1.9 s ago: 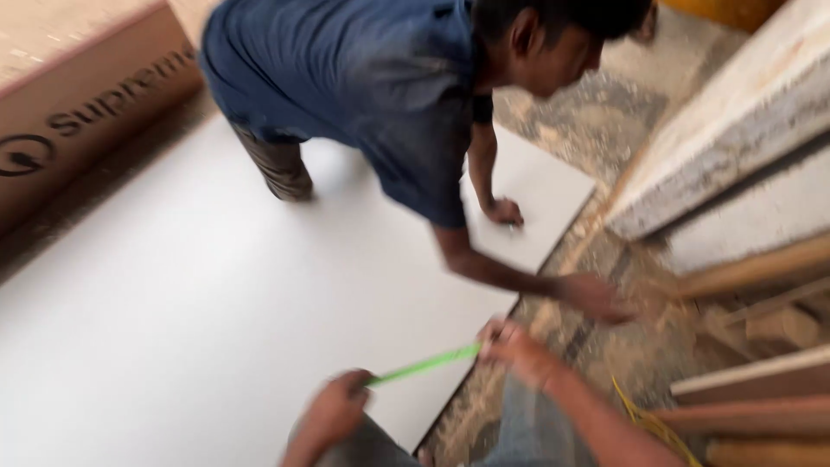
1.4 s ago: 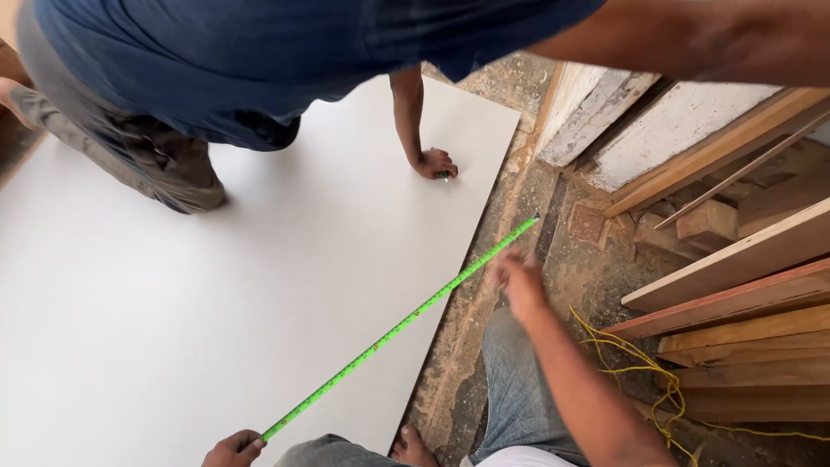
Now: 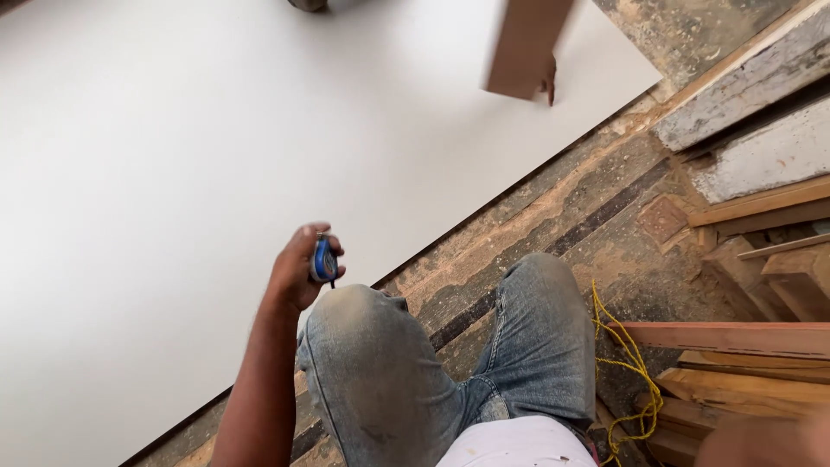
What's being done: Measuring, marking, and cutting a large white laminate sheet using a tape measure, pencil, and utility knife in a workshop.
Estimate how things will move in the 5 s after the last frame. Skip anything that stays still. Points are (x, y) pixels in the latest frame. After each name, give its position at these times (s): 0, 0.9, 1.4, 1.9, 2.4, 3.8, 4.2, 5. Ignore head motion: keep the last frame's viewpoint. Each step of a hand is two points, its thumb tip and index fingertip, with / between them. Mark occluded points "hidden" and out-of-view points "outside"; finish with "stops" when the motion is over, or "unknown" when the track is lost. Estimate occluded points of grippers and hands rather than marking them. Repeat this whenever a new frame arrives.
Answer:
blue and white tape measure with green blade: (323, 259) (357, 214) (353, 212) (349, 208) (348, 206) hidden (357, 271) (337, 287)
black pen with blue end: hidden (526, 250) (468, 240) (451, 232) (444, 233) (584, 166) (480, 274) (519, 194)
large white laminate sheet: (220, 169) (220, 169) (220, 169) (220, 169) (220, 169) (220, 169) (220, 169) (359, 78)
left hand: (305, 224)/(328, 228) (237, 192)/(354, 166) (243, 185)/(354, 170) (246, 180)/(351, 167) (248, 177)/(351, 167) unknown
right hand: (810, 274)/(825, 264) (479, 223)/(463, 206) (431, 225)/(420, 213) (415, 219)/(407, 204) (408, 221)/(401, 206) (566, 169)/(581, 162) (475, 270)/(480, 261) (508, 189)/(522, 189)

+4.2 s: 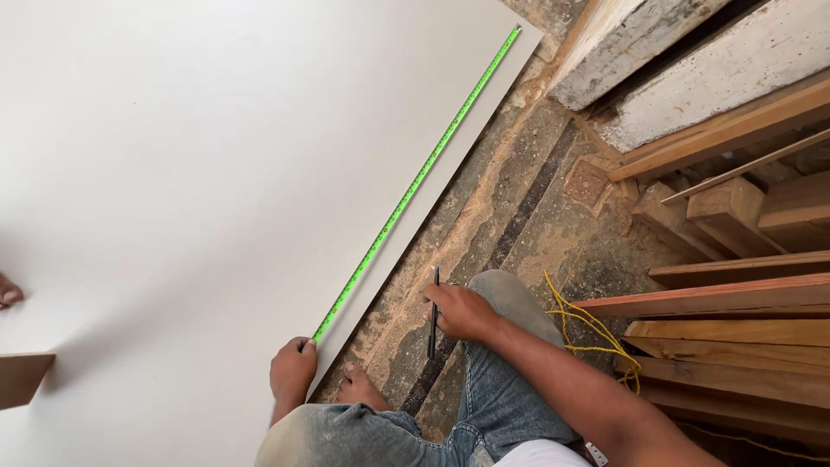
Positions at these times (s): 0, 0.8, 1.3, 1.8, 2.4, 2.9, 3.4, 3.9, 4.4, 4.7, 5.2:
blue and white tape measure with green blade: (302, 350) (287, 374) (296, 350) (295, 342) (305, 339) (305, 351) (294, 373) stops
black pen with blue end: (433, 313) (442, 205) (438, 202) (439, 202) (439, 206) (438, 208) (396, 260) (386, 264) (387, 264) (385, 264) (394, 262)
large white laminate sheet: (195, 182) (210, 149) (225, 140) (227, 141) (180, 297) stops
left hand: (310, 342)/(310, 344) (297, 363)/(298, 367) (308, 341)/(309, 347) (308, 333)/(307, 340) (314, 328)/(309, 335) (316, 339)/(307, 349) (306, 359)/(295, 370) (305, 360)/(293, 373) (304, 361)/(292, 373) (305, 362)/(292, 375) (307, 359)/(301, 366)
right hand: (427, 311)/(429, 298) (429, 205)/(442, 198) (427, 200)/(440, 194) (428, 201)/(440, 195) (429, 207)/(440, 199) (420, 204)/(411, 211) (375, 275)/(373, 272) (367, 276)/(364, 273) (370, 276)/(366, 276) (369, 277)/(366, 277) (380, 284)/(376, 278)

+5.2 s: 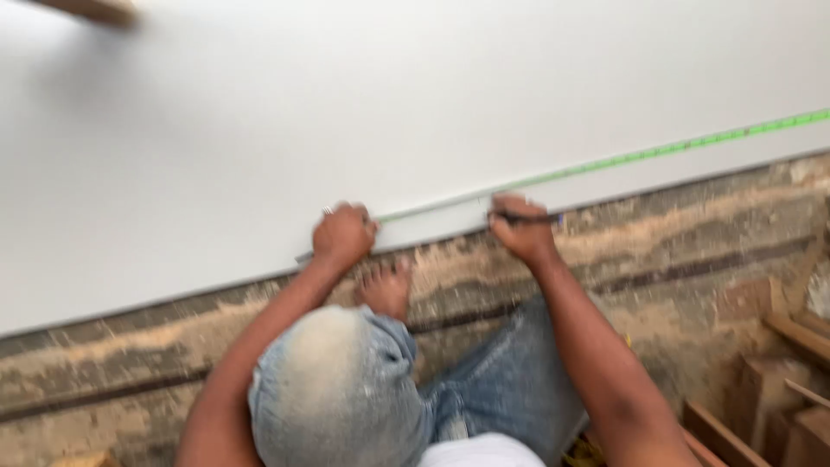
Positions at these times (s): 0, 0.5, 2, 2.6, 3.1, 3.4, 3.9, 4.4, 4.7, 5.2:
blue and white tape measure with green blade: (355, 224) (300, 31) outside outside outside outside outside outside outside outside
black pen with blue end: (524, 218) (492, 44) outside outside outside outside outside outside outside outside
left hand: (375, 229)/(363, 227) (323, 29)/(321, 40) outside outside outside outside outside outside outside outside
right hand: (492, 225)/(492, 214) (464, 72)/(506, 11) outside outside outside outside outside outside outside outside

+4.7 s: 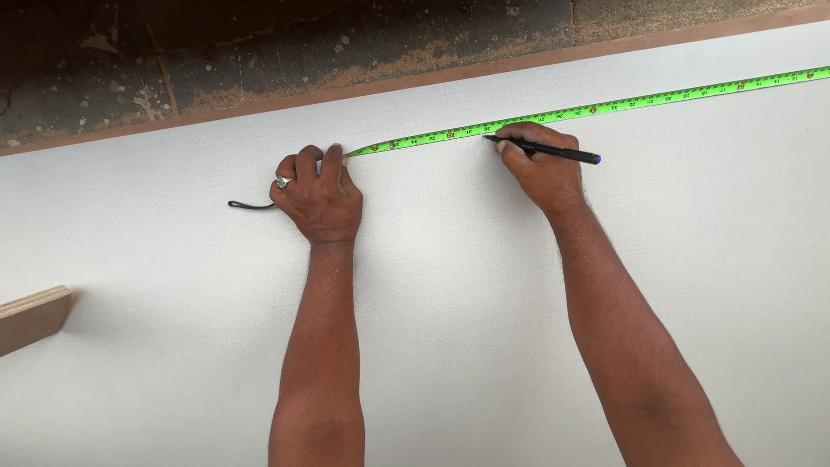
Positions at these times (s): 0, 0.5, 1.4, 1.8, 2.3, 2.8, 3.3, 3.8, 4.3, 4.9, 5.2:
blue and white tape measure with green blade: (322, 169) (323, 169) hidden hidden outside stops
black pen with blue end: (543, 148) (514, 391) (522, 457) outside hidden hidden hidden hidden hidden hidden hidden
long brown plywood strip: (32, 319) (32, 319) (32, 319) (32, 319) (32, 319) (32, 319) (32, 319) (32, 319) (32, 319) outside outside
left hand: (337, 165)/(335, 151) (339, 161)/(336, 149) (170, 439)/(182, 425) outside outside outside outside outside outside outside outside
right hand: (503, 146)/(499, 138) (499, 366)/(510, 345) (522, 459)/(522, 435) outside unknown

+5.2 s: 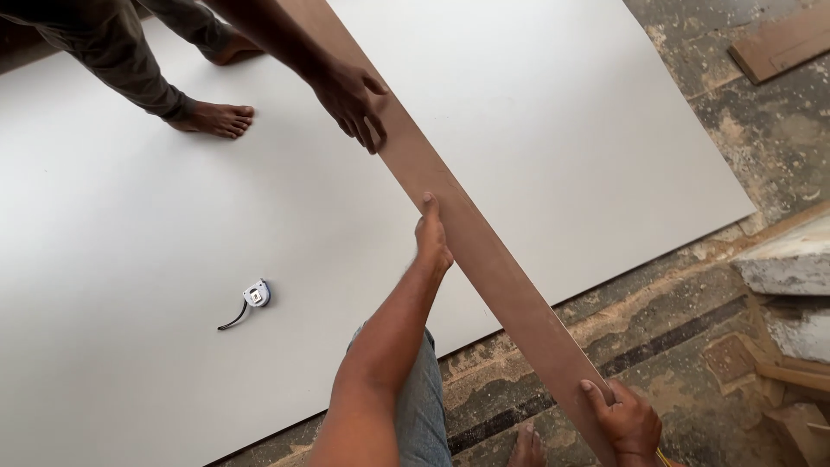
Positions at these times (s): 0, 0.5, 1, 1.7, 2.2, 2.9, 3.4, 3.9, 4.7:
long brown plywood strip: (447, 214) (437, 210) (422, 208) (434, 270) (432, 257) (398, 187) (425, 246) (432, 249) (431, 254)
green utility knife: hidden hidden hidden (394, 237) (394, 237) (378, 248) (574, 247) (508, 340) (508, 344)
left hand: (426, 193)/(439, 205) (434, 204)/(426, 210) (418, 222)/(390, 223) (444, 307)/(423, 304) (447, 309)/(428, 302) (445, 308)/(422, 304) (453, 315)/(431, 307) stops
right hand: (585, 386)/(604, 389) (549, 376)/(557, 398) (510, 338)/(519, 329) (492, 358)/(493, 355) (486, 332)/(492, 326) (399, 257)/(396, 253) (577, 249)/(588, 236) (499, 343)/(503, 347) (494, 344)/(495, 344)

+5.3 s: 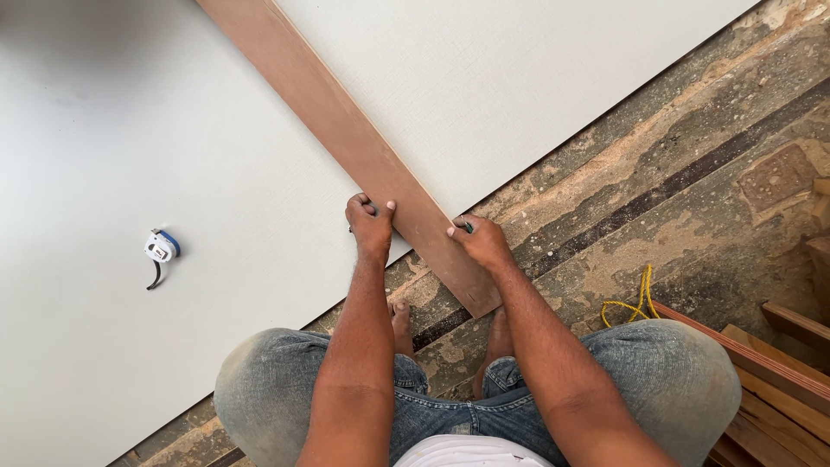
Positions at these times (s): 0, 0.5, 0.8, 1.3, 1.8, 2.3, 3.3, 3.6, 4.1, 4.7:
long brown plywood strip: (342, 130) (306, 95) (293, 76) (298, 87) (305, 89) outside outside outside outside outside
green utility knife: (466, 227) (459, 221) (466, 228) (448, 24) outside outside outside outside outside outside
left hand: (391, 203)/(369, 197) (387, 187)/(347, 177) (366, 138)/(296, 61) (366, 135)/(296, 61) (370, 124)/(302, 54) (332, 70)/(268, 11) outside outside outside outside
right hand: (449, 231)/(455, 224) (448, 226)/(457, 222) (454, 231)/(463, 226) (443, 64)/(459, 25) (444, 25)/outside (447, 20)/outside outside outside outside outside

